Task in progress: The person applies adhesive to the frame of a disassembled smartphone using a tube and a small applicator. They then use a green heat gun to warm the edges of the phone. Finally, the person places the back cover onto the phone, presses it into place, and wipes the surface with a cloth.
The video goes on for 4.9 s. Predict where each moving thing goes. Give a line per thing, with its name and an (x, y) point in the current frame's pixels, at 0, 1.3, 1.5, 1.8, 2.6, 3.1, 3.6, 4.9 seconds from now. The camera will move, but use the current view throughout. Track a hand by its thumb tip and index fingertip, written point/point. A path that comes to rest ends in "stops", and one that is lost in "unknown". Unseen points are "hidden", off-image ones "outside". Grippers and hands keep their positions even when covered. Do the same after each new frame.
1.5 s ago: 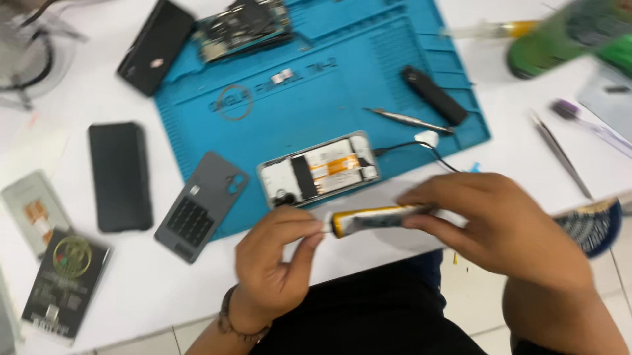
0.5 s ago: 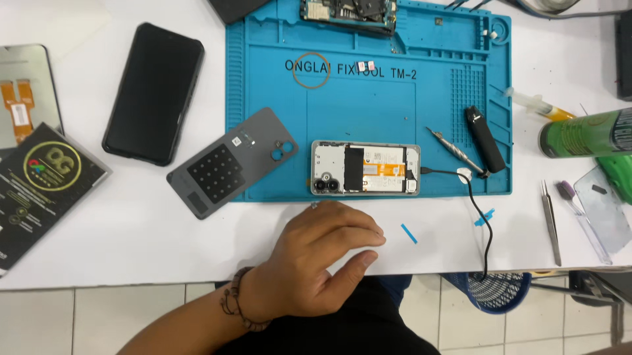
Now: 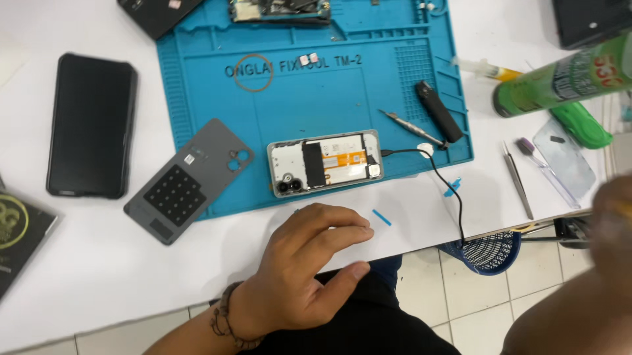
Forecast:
yellow T-7000 adhesive tube: (620, 207) (424, 240) (389, 227) (384, 165) (280, 115) (280, 109) (286, 98) (323, 97)
small white cap with pin: hidden (354, 237) (338, 235) (280, 245) (265, 230) (266, 231) (266, 230) (271, 229)
left hand: (365, 269)/(370, 237) (336, 232)/(362, 245) (342, 235)/(346, 234) (270, 243)/(278, 254) (261, 227)/(255, 237) (263, 227)/(255, 238) (263, 227)/(255, 238) (270, 227)/(261, 235)
right hand: (583, 184)/(575, 198) (527, 250)/(463, 281) (482, 206)/(446, 248) (420, 142)/(429, 163) (248, 79)/(287, 114) (246, 74)/(286, 106) (258, 65)/(291, 92) (301, 60)/(332, 87)

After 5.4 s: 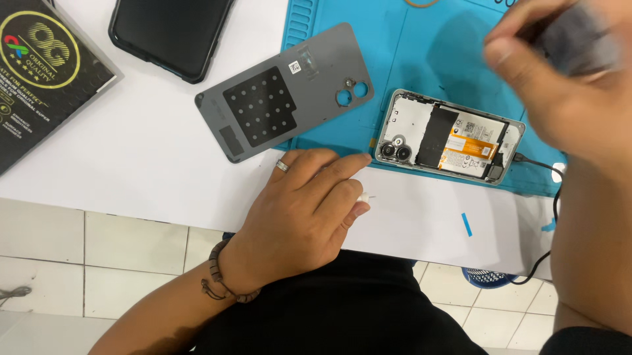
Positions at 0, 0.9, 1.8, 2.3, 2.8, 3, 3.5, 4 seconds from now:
yellow T-7000 adhesive tube: (578, 41) (466, 116) (552, 38) stops
small white cap with pin: (363, 196) (362, 197) (371, 208) (421, 209) hidden hidden hidden hidden
green electric tool with metal rod: hidden hidden outside outside (580, 187) (558, 163) (555, 162) (552, 161)
left hand: (361, 196)/(346, 200) (362, 195)/(347, 198) (379, 213)/(366, 202) (425, 210)/(404, 208) (433, 203)/(411, 206) (429, 202)/(410, 204) (430, 192)/(407, 201) (424, 192)/(405, 200)
right hand: (496, 43)/(494, 62) (470, 116)/(461, 92) outside unknown

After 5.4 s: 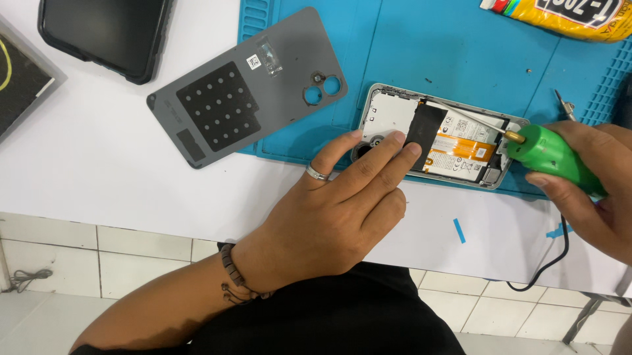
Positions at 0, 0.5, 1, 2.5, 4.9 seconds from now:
small white cap with pin: hidden hidden hidden (408, 204) (358, 205)
green electric tool with metal rod: (557, 158) (555, 158) (555, 156) (589, 191) hidden
left hand: (402, 198)/(385, 205) (401, 198)/(386, 203) (402, 199)/(385, 205) (416, 199)/(387, 210) (365, 213)/(357, 197)
right hand: (535, 178)/(545, 126) (532, 180)/(543, 127) (531, 179)/(550, 125) (562, 206)/(587, 163) unknown

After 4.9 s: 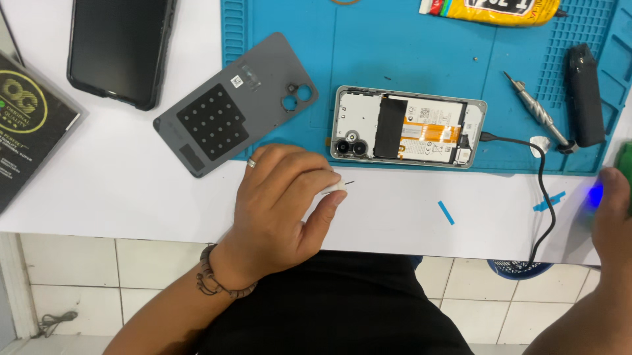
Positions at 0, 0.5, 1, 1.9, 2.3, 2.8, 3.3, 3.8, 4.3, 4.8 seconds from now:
yellow T-7000 adhesive tube: (494, 8) (494, 8) (561, 63) (421, 63) (433, 62) (452, 65) (470, 70) (500, 74) (519, 78) (540, 85)
small white cap with pin: (334, 187) (320, 182) (328, 178) (331, 180) stops
left hand: (339, 192)/(334, 182) (323, 183)/(320, 180) (325, 180)/(323, 178) (325, 182)/(323, 180) (327, 180)/(324, 180) stops

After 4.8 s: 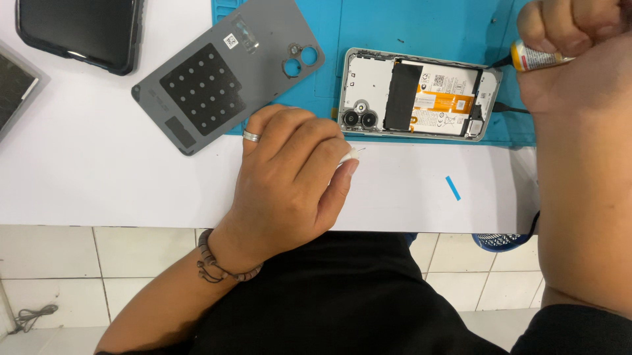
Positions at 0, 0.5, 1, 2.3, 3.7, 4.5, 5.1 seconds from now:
yellow T-7000 adhesive tube: (573, 48) (576, 57) (582, 63) (582, 77) (574, 129) (560, 125) (534, 119)
small white cap with pin: (349, 155) (349, 155) (349, 156) (351, 156) (336, 149) (339, 152) (332, 151)
left hand: (347, 156)/(342, 156) (348, 155)/(343, 156) (350, 156)/(343, 157) (352, 155)/(345, 156) (338, 146)/(332, 148) (343, 150)/(334, 154) (334, 150)/(325, 154)
right hand: outside/(608, 40) outside/(611, 50) outside/(622, 55) outside/(616, 67) outside/(604, 108) (622, 63)/(586, 103) (595, 51)/(559, 93)

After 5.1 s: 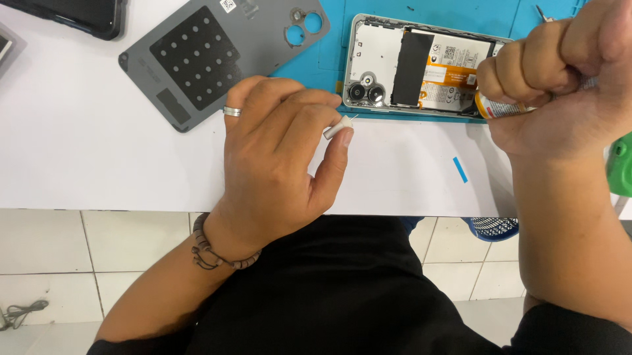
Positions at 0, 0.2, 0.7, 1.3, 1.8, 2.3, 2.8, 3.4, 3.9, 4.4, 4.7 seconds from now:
yellow T-7000 adhesive tube: (548, 96) (543, 95) (528, 92) (500, 90) (477, 83) (450, 75) (443, 65) (405, 56) (423, 40) (430, 11) outside
small white cap with pin: (338, 127) (338, 128) (334, 129) (331, 130) (325, 131) (311, 130) (296, 127) (295, 128) (306, 130) (315, 132) (315, 131)
left hand: (340, 125)/(330, 131) (340, 125)/(331, 131) (336, 127)/(327, 130) (332, 129)/(325, 133) (324, 132)/(320, 131) (310, 129)/(310, 129) (296, 128)/(297, 129) (296, 126)/(297, 123) (303, 130)/(298, 140) (311, 133)/(302, 141) (310, 133)/(302, 141)
right hand: (618, 19)/(575, 67) (609, 20)/(573, 65) (592, 4)/(551, 63) (536, 11)/(522, 63) (500, 2)/(498, 61) outside/(473, 54) outside/(461, 43) outside/(426, 39) outside/(441, 16) outside/(451, 4) outside

